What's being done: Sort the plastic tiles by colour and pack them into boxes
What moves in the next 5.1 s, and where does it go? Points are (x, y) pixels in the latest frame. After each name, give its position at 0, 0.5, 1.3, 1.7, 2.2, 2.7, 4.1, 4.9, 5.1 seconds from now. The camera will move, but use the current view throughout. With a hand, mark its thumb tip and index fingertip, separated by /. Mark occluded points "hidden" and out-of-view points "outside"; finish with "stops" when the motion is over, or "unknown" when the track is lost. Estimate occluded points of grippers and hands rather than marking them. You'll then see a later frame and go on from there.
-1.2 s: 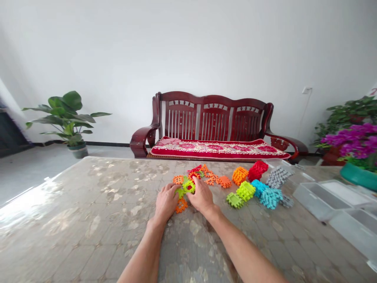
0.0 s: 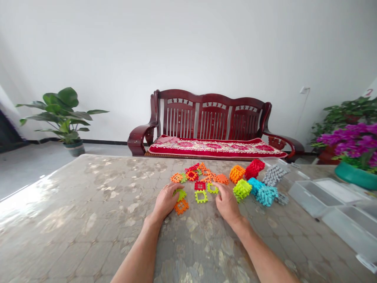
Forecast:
lime open-frame tile: (213, 188) (210, 188) (207, 203) (209, 200) (243, 182) (243, 184) hidden hidden hidden
lime open-frame tile: (201, 197) (201, 197) (201, 197) (201, 197) (201, 197) (201, 197) (246, 180) (245, 183) (245, 183)
left hand: (176, 194)/(184, 188) (175, 193)/(183, 189) (175, 194)/(182, 189) (175, 194)/(182, 189) (175, 194)/(182, 189) (175, 193)/(182, 190) (169, 189)/(175, 186) (166, 188)/(172, 184) (166, 188)/(172, 184)
right hand: (221, 196)/(211, 184) (213, 192)/(209, 192) (209, 199)/(210, 185) (210, 205)/(211, 187) (243, 184)/(250, 169) (240, 183)/(239, 173) (247, 183)/(249, 168) (179, 202)/(179, 194) (184, 196)/(185, 197)

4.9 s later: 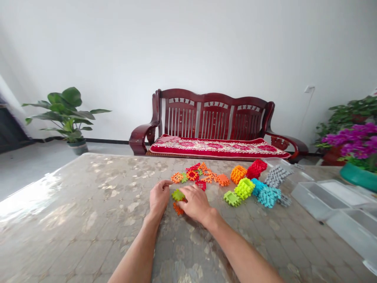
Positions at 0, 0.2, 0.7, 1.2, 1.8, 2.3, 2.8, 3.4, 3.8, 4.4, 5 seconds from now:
solid lime square tile: (178, 195) (181, 190) (200, 196) (203, 199) (229, 195) (231, 196) stops
orange square tile: (178, 208) (178, 208) (178, 208) (178, 208) (178, 208) (178, 208) (179, 206) (200, 198) (199, 198) (232, 169) (240, 168)
right hand: (179, 202)/(179, 194) (184, 196)/(185, 196) (204, 197)/(205, 185) (206, 201)/(206, 188) (229, 199)/(232, 188) (233, 200)/(234, 191) (176, 214)/(180, 201) (206, 194)/(204, 188) (201, 202)/(202, 188) (232, 173)/(237, 159) (242, 170)/(245, 158)

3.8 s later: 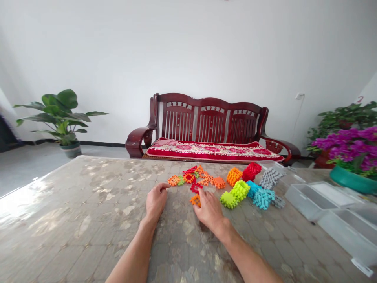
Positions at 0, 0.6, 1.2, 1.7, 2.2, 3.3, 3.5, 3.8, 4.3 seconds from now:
orange square tile: (196, 200) (228, 171) (236, 171) (234, 172) (234, 172) (234, 172) (234, 172) hidden hidden
red square tile with cross cutout: (196, 188) (196, 188) (196, 188) (196, 188) (196, 188) (184, 197) stops
red square tile: hidden hidden hidden hidden hidden (181, 195) (197, 187) (198, 194) (198, 194)
orange open-frame tile: (189, 178) (189, 178) (189, 178) (189, 178) (189, 176) (181, 194) (195, 184) (218, 180) (217, 180)
right hand: (197, 205)/(199, 191) (228, 175)/(233, 161) (238, 172)/(241, 161) (208, 181)/(206, 176) (189, 183)/(191, 175) (184, 200)/(183, 187) (198, 190)/(199, 178) (220, 182)/(223, 174) (207, 188)/(204, 183)

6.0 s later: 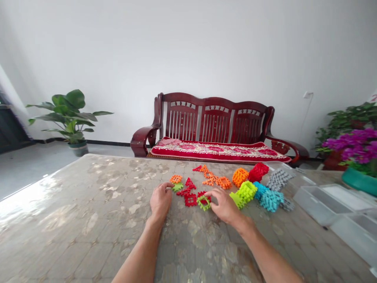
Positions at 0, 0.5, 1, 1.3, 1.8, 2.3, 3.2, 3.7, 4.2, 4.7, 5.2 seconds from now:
green tile with arched opening: (204, 203) (204, 201) (231, 195) (221, 206) (221, 206) (221, 206) (221, 206) (220, 208) (218, 222) (210, 277) (214, 225)
right hand: (212, 204)/(204, 197) (208, 207)/(205, 194) (235, 202)/(235, 188) (232, 205)/(232, 191) (237, 205)/(238, 191) (254, 189)/(264, 181) (237, 205)/(236, 195) (222, 214)/(219, 202) (230, 207)/(225, 195) outside/(199, 232) (216, 236)/(210, 212)

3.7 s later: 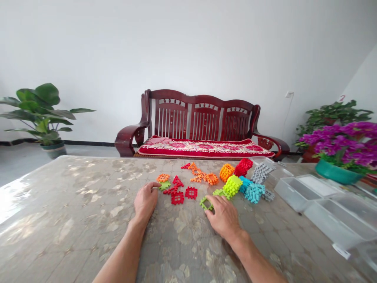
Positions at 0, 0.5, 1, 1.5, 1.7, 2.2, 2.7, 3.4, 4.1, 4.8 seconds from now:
green tile with arched opening: (207, 204) (205, 217) (195, 271) (201, 221) (200, 218) (210, 203) (220, 196) stops
solid green square tile: (165, 186) (165, 186) (165, 186) (165, 186) (165, 186) (165, 186) (165, 186) (165, 187) (166, 181) (198, 197)
red triangle tile: (170, 190) (170, 190) (170, 190) (170, 190) (170, 190) (170, 190) (170, 190) (166, 199) (170, 199) (170, 199)
left hand: (153, 191)/(159, 187) (153, 191)/(159, 187) (153, 190)/(159, 186) (153, 190)/(159, 186) (153, 190)/(159, 186) (153, 191)/(159, 187) (156, 190)/(161, 187) (160, 194)/(161, 191) (163, 179)/(163, 186) (192, 191)/(192, 195)
right hand: (209, 209)/(206, 197) (216, 202)/(212, 191) (202, 279)/(184, 228) (202, 231)/(197, 209) (206, 225)/(199, 206) (215, 208)/(212, 186) (222, 198)/(220, 185) (206, 210)/(198, 207) (206, 207)/(197, 200) (199, 205)/(197, 187)

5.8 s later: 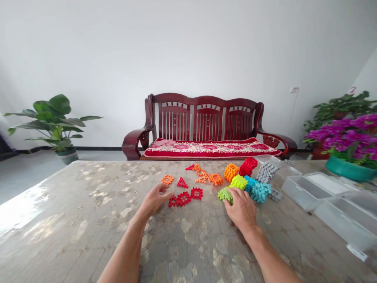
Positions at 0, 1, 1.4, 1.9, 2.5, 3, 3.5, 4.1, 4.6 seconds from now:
red square tile with cross cutout: (184, 198) (184, 198) (184, 198) (184, 198) (184, 198) (184, 198) (185, 196) (193, 189) (193, 191)
red square tile: (197, 193) (196, 188) (199, 190) (203, 180) (252, 158) (251, 160) stops
left hand: (173, 193)/(169, 188) (169, 189)/(172, 187) (167, 189)/(170, 187) stops
right hand: (228, 199)/(227, 190) (198, 191)/(196, 188) (201, 191)/(199, 183) (207, 186)/(206, 172) (253, 159)/(256, 149) (241, 159)/(239, 153) (190, 205)/(185, 189) (197, 186)/(195, 183) (199, 195)/(195, 184)

